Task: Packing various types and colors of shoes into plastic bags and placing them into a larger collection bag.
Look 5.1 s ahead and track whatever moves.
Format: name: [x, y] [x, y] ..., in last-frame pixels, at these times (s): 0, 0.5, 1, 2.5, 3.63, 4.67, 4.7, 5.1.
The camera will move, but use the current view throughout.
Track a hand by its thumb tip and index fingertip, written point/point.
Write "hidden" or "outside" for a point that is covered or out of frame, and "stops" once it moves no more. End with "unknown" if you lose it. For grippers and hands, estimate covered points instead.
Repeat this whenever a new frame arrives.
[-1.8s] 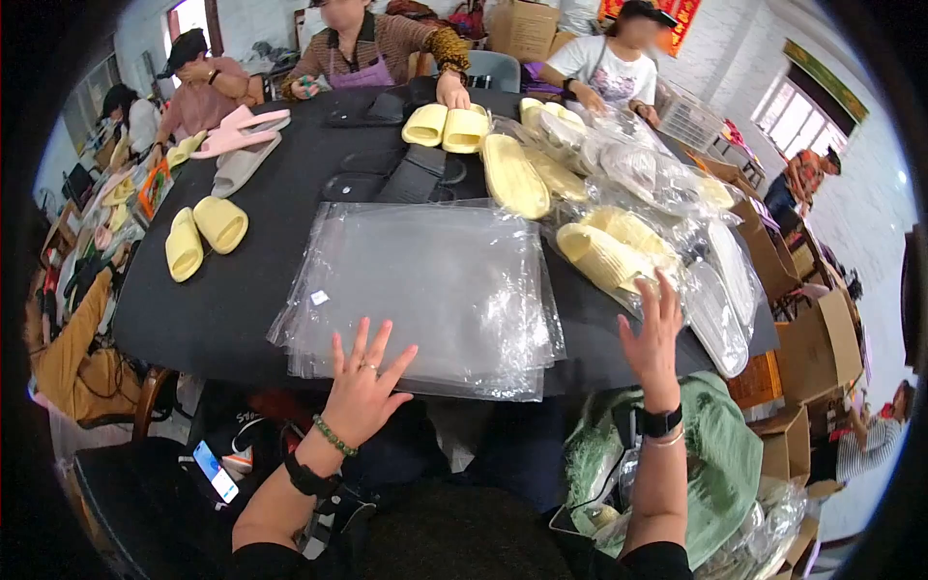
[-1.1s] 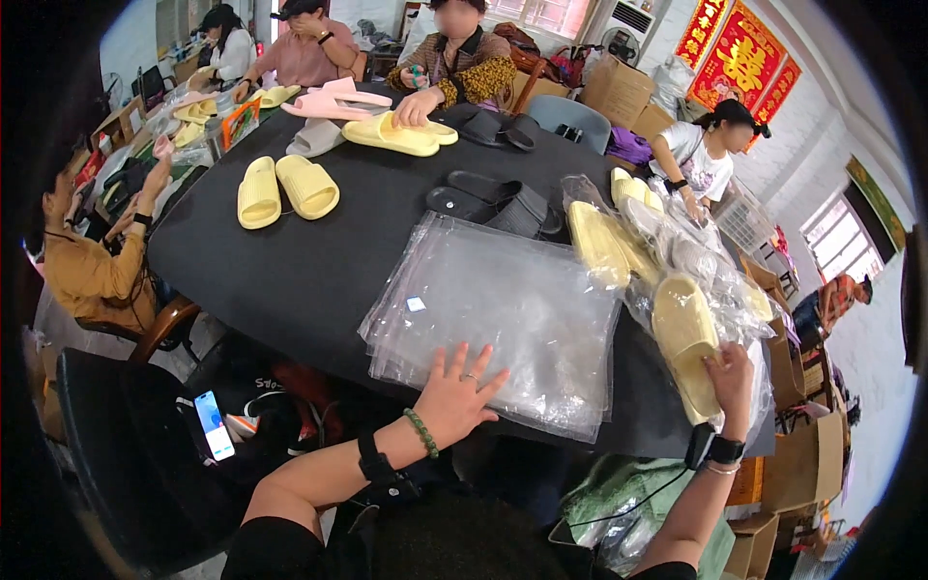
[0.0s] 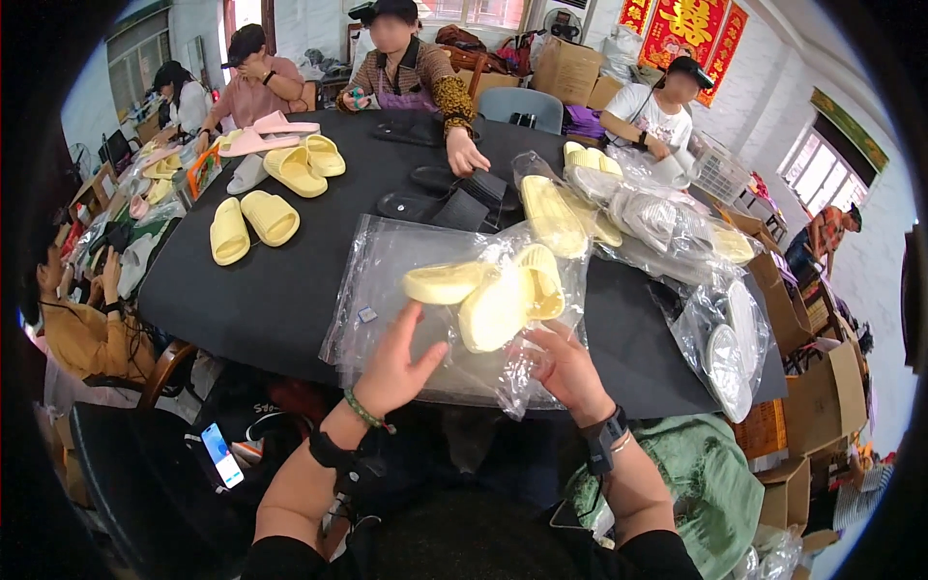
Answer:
pair of yellow slippers: [490, 294] [480, 279] [487, 306] [465, 301] [462, 302] [464, 295] stops
clear plastic bag: [500, 307] [493, 294] [505, 295] [466, 300] [462, 302] [472, 300] stops
left hand: [441, 348]/[421, 298] [387, 277]/[401, 291] [429, 316]/[398, 267] [332, 217]/[365, 240] [408, 286]/[421, 252] [407, 313]/[436, 276] [411, 316]/[440, 278] [397, 321]/[438, 286]
right hand: [540, 331]/[529, 318] [531, 326]/[532, 309] [553, 253]/[549, 248] [572, 356]/[586, 314] [561, 253]/[560, 259] [569, 258]/[589, 226] [566, 265]/[586, 227] [527, 336]/[548, 286]

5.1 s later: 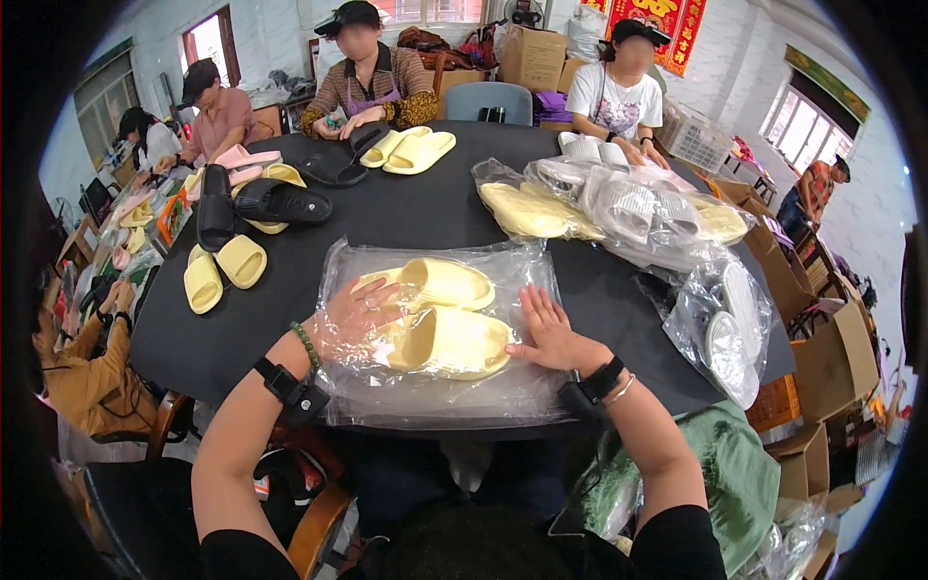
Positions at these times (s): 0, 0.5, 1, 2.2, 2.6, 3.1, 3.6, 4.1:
pair of yellow slippers: [438, 316] [430, 315] [431, 317] [265, 267] [430, 351] [393, 305] [436, 298] [234, 208]
left hand: [369, 352]/[405, 311] [356, 347]/[376, 296] [387, 327]/[407, 279] [250, 254]/[236, 253] [439, 339]/[425, 326] [393, 285]/[374, 278] [444, 279]/[425, 278] [242, 202]/[224, 204]
right hand: [507, 350]/[525, 292] [510, 348]/[529, 279] [515, 369]/[526, 283] [506, 373]/[532, 296] [490, 392]/[533, 319] [504, 381]/[528, 329] [508, 385]/[529, 343] [513, 387]/[533, 343]

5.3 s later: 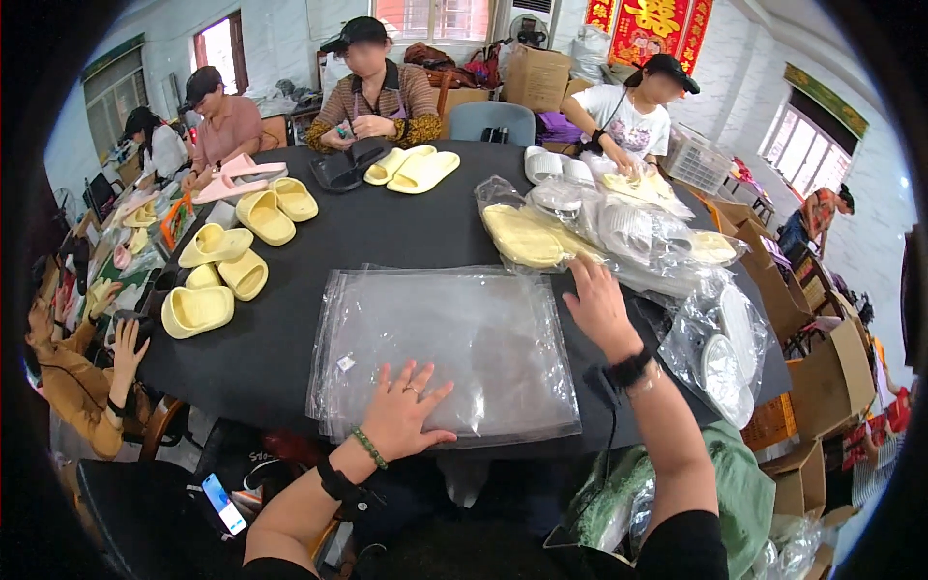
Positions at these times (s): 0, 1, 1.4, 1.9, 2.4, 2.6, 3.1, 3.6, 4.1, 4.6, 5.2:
pair of yellow slippers: [536, 236] [494, 207] [415, 344] [430, 338] [430, 340] [435, 342] [435, 342] [435, 342] [432, 342] [441, 344] [444, 345]
clear plastic bag: [534, 232] [487, 206] [429, 342] [443, 339] [441, 341] [445, 342] [441, 343] [447, 343] [431, 343] [439, 341] [448, 345]
left hand: [453, 437]/[451, 386] [417, 375]/[393, 327] [340, 360]/[352, 348] [351, 361]/[323, 340] [463, 412]/[467, 366] [458, 407]/[461, 359] [368, 255]/[349, 277] [361, 249]/[365, 259] [351, 342]/[360, 324] [360, 309]/[378, 275] [433, 360]/[457, 309]
right hand: [571, 298]/[572, 261] [604, 170]/[583, 174] [517, 330]/[538, 309] [545, 343]/[543, 310] [508, 303]/[520, 278] [525, 295]/[539, 263] [531, 263]/[537, 274] [539, 268]/[549, 262] [525, 413]/[520, 330] [544, 389]/[542, 303] [529, 397]/[529, 312]

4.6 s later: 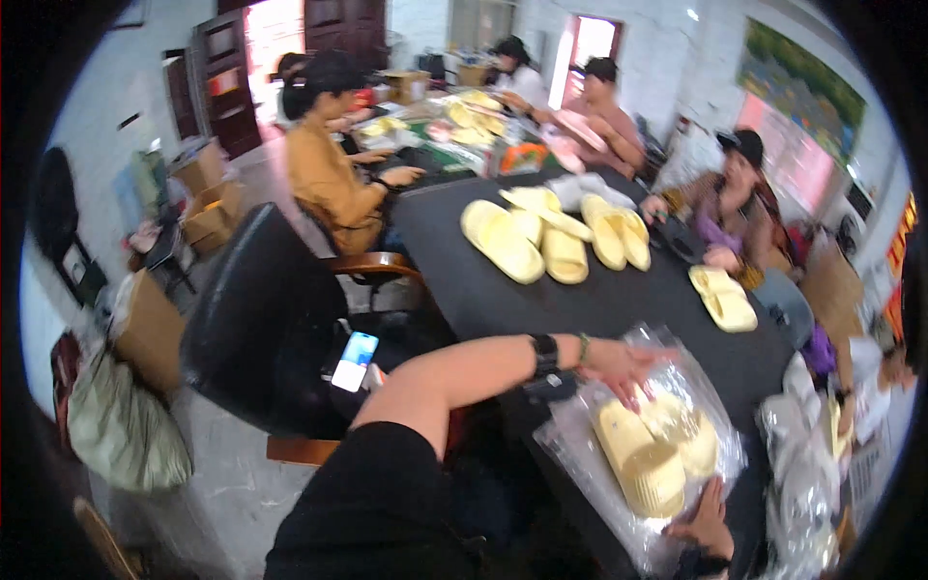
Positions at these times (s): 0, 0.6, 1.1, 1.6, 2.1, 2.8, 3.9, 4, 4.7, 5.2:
pair of yellow slippers: [652, 447] [649, 447] [610, 376] [650, 310] [666, 444] [669, 389] [608, 182] [592, 185] [577, 202] [577, 202]
left hand: [646, 375]/[669, 361] [641, 453]/[686, 435] [617, 370]/[616, 367] [660, 294]/[658, 285] [691, 444]/[684, 434] [688, 386]/[688, 379] [598, 204]/[592, 190] [601, 230]/[597, 208] [621, 478]/[634, 446] [622, 475]/[631, 446]
right hand: [661, 539]/[718, 481] [651, 536]/[709, 480] [649, 533]/[709, 474] [656, 530]/[678, 517] [635, 528]/[667, 514] [639, 534]/[671, 519] [637, 535]/[670, 517] [637, 535]/[670, 518] [650, 533]/[679, 513] [657, 529]/[682, 509]

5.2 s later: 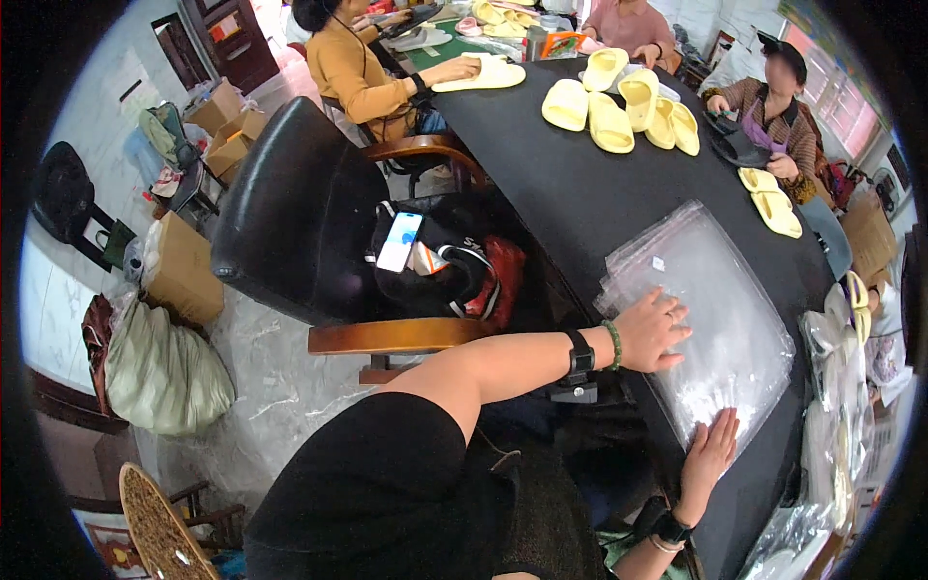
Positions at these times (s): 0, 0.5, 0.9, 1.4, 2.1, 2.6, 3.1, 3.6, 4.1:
pair of white slippers: [770, 577] [770, 577] [770, 577] [770, 577] [770, 577] [772, 575] [802, 573] [851, 503] [729, 315]
clear plastic bag: [783, 544] [783, 544] [783, 544] [783, 544] [783, 544] [785, 554] [807, 565] hidden [731, 333]
left hand: [678, 358]/[686, 329] [680, 359]/[688, 329] [676, 357]/[687, 326] [658, 343]/[676, 323] [654, 330]/[672, 311] [656, 331]/[672, 311] [655, 334]/[671, 310] [659, 347]/[676, 317] [627, 301]/[624, 283]
right hand: [705, 428]/[730, 409] [707, 426]/[731, 409] [701, 427]/[727, 410] [689, 422]/[722, 406] [732, 569]/[781, 560] [738, 570]/[779, 562] unknown

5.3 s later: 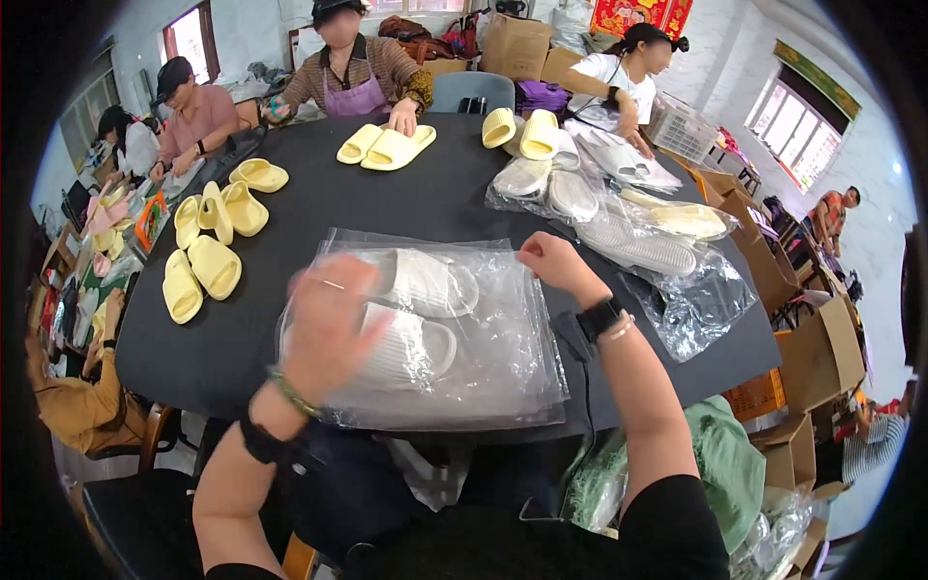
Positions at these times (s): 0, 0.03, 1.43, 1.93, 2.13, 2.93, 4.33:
pair of white slippers: [399, 316] [399, 316] [399, 316] [399, 316] [399, 316] [411, 311] [453, 320]
left hand: [376, 326]/[362, 279] [417, 350]/[416, 298] [497, 416]/[530, 396] [272, 285]/[268, 272] [283, 319]/[285, 309] [380, 319]/[396, 299] [443, 313]/[440, 308]
right hand: [514, 258]/[522, 255] [512, 258]/[520, 255] [489, 300]/[490, 263] [488, 349]/[504, 276] [479, 366]/[494, 299] [478, 369]/[496, 298] [494, 381]/[531, 327]

